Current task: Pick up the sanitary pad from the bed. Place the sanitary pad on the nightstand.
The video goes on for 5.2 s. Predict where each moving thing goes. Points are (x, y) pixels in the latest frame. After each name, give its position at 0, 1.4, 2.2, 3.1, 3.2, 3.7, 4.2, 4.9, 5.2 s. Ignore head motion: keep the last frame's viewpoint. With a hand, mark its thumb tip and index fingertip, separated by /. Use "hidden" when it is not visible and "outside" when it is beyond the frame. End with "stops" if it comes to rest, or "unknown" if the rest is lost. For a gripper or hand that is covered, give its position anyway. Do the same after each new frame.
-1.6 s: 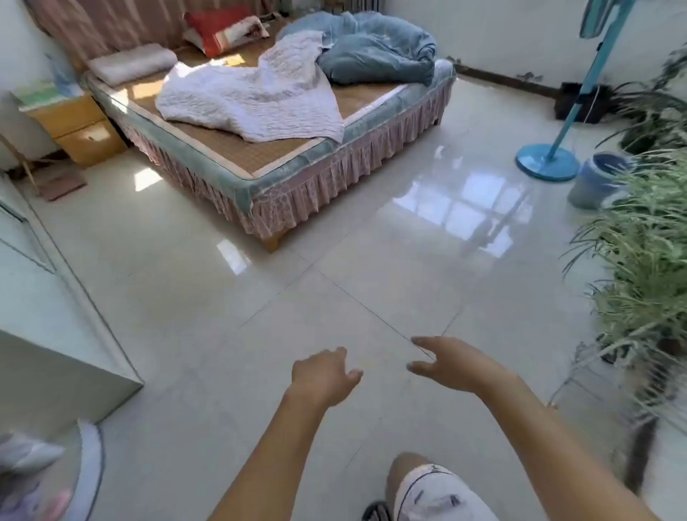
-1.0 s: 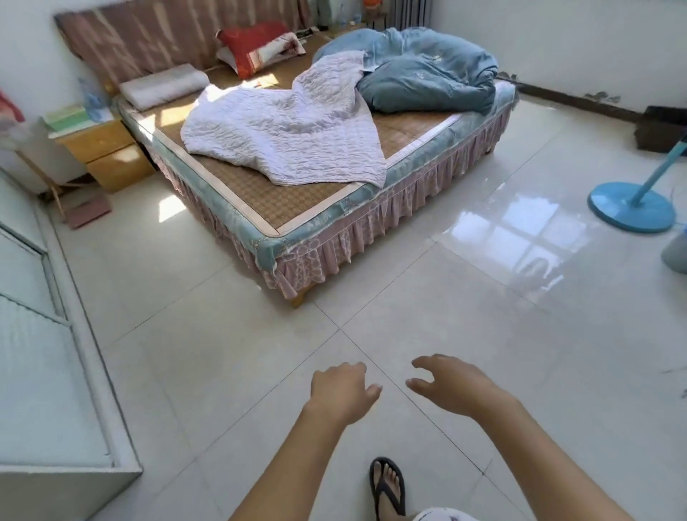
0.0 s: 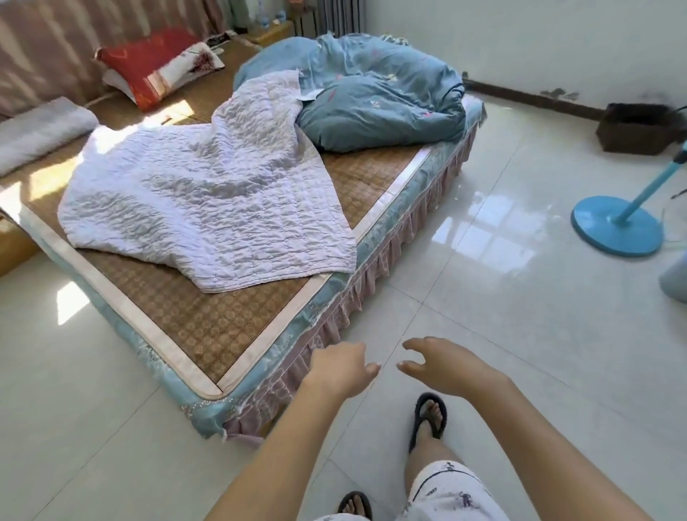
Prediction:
sanitary pad with floral print and white side: (309, 95) (309, 95) (309, 95) (313, 80) (317, 83) (329, 52) (344, 32) (351, 143) (314, 199)
left hand: (377, 360)/(356, 352) (379, 96)/(369, 106) (325, 88)/(319, 91) (310, 84)/(310, 81) (314, 83)/(313, 81) (325, 49)/(323, 46) (329, 31)/(329, 23) (327, 148)/(334, 152) (282, 229)/(304, 230)
right hand: (396, 358)/(401, 339) (394, 92)/(394, 98) (337, 88)/(329, 82) (335, 104)/(331, 108) (334, 101)/(329, 103) (330, 56)/(327, 57) (344, 37)/(344, 43) (336, 150)/(340, 152) (306, 194)/(310, 188)

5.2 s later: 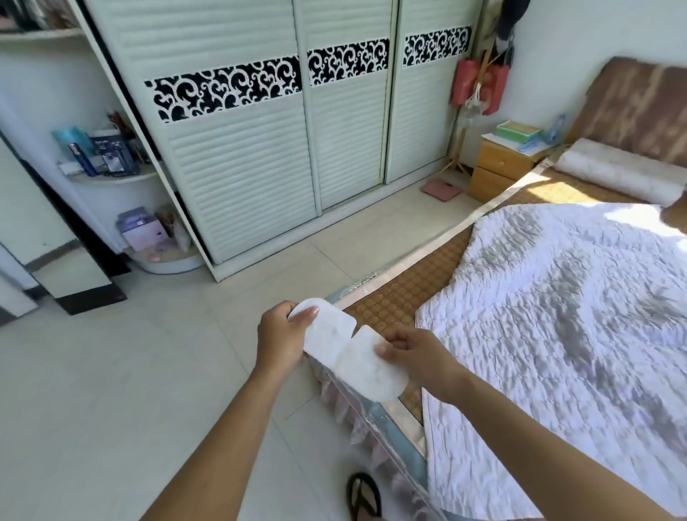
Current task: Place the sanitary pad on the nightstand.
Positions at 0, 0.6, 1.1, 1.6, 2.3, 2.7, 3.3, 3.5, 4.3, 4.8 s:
sanitary pad with floral print and white side: (350, 348) (278, 210) (248, 168) (285, 139) (360, 113) (397, 99) (455, 92) (474, 87) (504, 99) (502, 131)
left hand: (315, 309)/(304, 328) (279, 204)/(274, 207) (244, 163)/(247, 163) (286, 140)/(287, 140) (364, 110)/(366, 111) (399, 100)/(399, 99) (456, 92)/(456, 93) (474, 87)/(474, 88) (503, 100)/(500, 103) (501, 131)/(497, 134)
right hand: (375, 347)/(378, 351) (286, 205)/(279, 211) (259, 172)/(257, 172) (292, 148)/(293, 151) (367, 113)/(367, 117) (410, 105)/(408, 108) (466, 101)/(472, 105) (485, 97)/(489, 102) (523, 98)/(525, 103) (524, 124)/(524, 129)

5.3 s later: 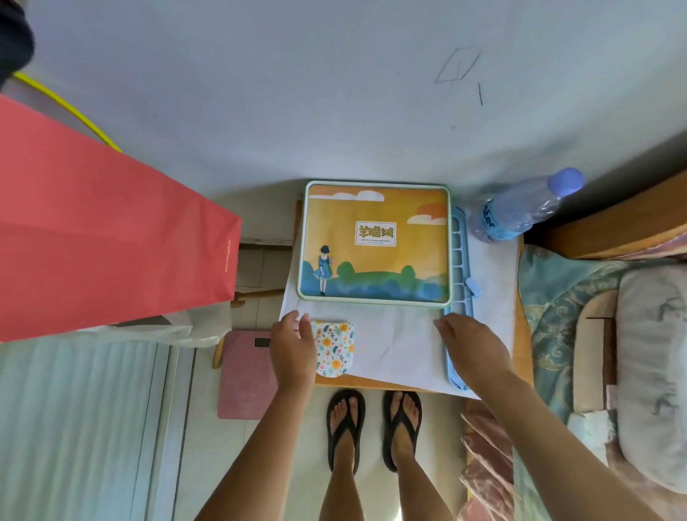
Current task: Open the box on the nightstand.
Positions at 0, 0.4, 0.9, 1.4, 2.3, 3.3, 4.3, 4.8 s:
left hand: (303, 312)/(297, 307) (307, 265)/(292, 259) (300, 252)/(300, 252) (308, 248)/(304, 253) (307, 234)/(303, 239) (307, 227)/(304, 233) (316, 218)/(301, 220) (303, 208)/(299, 206)
right hand: (443, 313)/(441, 321) (451, 278)/(459, 267) (451, 257)/(451, 259) (453, 253)/(457, 256) (451, 246)/(454, 248) (448, 239)/(454, 242) (452, 219)/(463, 218) (457, 201)/(458, 202)

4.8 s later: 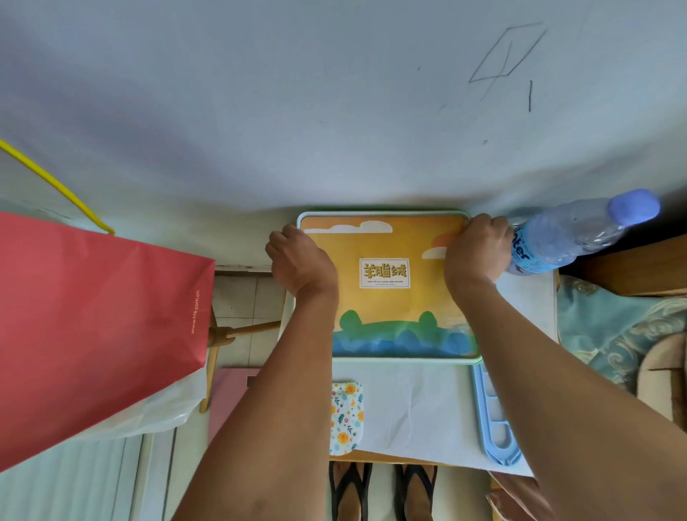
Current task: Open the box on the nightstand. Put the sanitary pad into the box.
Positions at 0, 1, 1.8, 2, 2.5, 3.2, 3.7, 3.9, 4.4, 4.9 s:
sanitary pad with floral print and white side: (343, 417) (343, 417) (343, 417) (343, 417) (343, 417) (343, 417) (343, 417) (347, 419) (364, 416) (394, 296)
yellow illustrated box lid: (384, 286) (387, 281) (395, 311) (438, 350) (637, 474) (578, 399) (566, 395) stops
left hand: (294, 240)/(290, 237) (296, 221)/(297, 208) (287, 254)/(284, 234) (339, 286)/(330, 270) (558, 405)/(549, 350) (507, 449)/(507, 414) (361, 422)/(359, 385) (336, 421)/(345, 371) (349, 391)/(347, 380) (373, 306)/(358, 271)
right hand: (480, 228)/(480, 228) (456, 275)/(478, 258) (513, 297)/(496, 288) (571, 355)/(546, 350) outside (591, 497)/(573, 485) (497, 463)/(488, 437) (462, 444)/(462, 421) (460, 451)/(461, 435) (479, 450)/(475, 428)

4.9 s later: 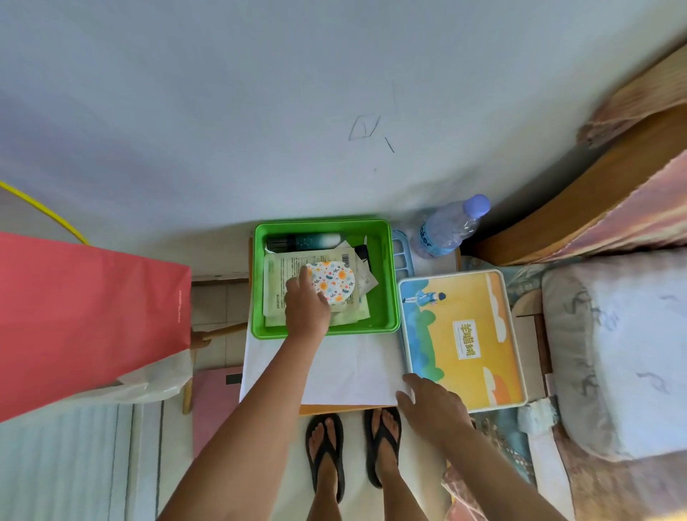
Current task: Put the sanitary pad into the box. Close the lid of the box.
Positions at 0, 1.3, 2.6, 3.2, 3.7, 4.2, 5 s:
sanitary pad with floral print and white side: (331, 283) (346, 285) hidden hidden hidden hidden hidden
yellow illustrated box lid: (462, 342) (468, 332) (326, 278) (327, 279) (327, 281) (327, 281) (334, 287)
left hand: (318, 292)/(306, 267) (435, 356)/(421, 356) (258, 315)/(253, 303) (255, 312)/(251, 309) (258, 313)/(259, 324) (261, 286)/(252, 297) (238, 236)/(256, 266)
right hand: (399, 385)/(400, 374) (478, 418)/(481, 370) (395, 297)/(398, 273) (390, 301)/(392, 308) (393, 300)/(392, 311) (391, 282)/(390, 293) (413, 233)/(403, 262)

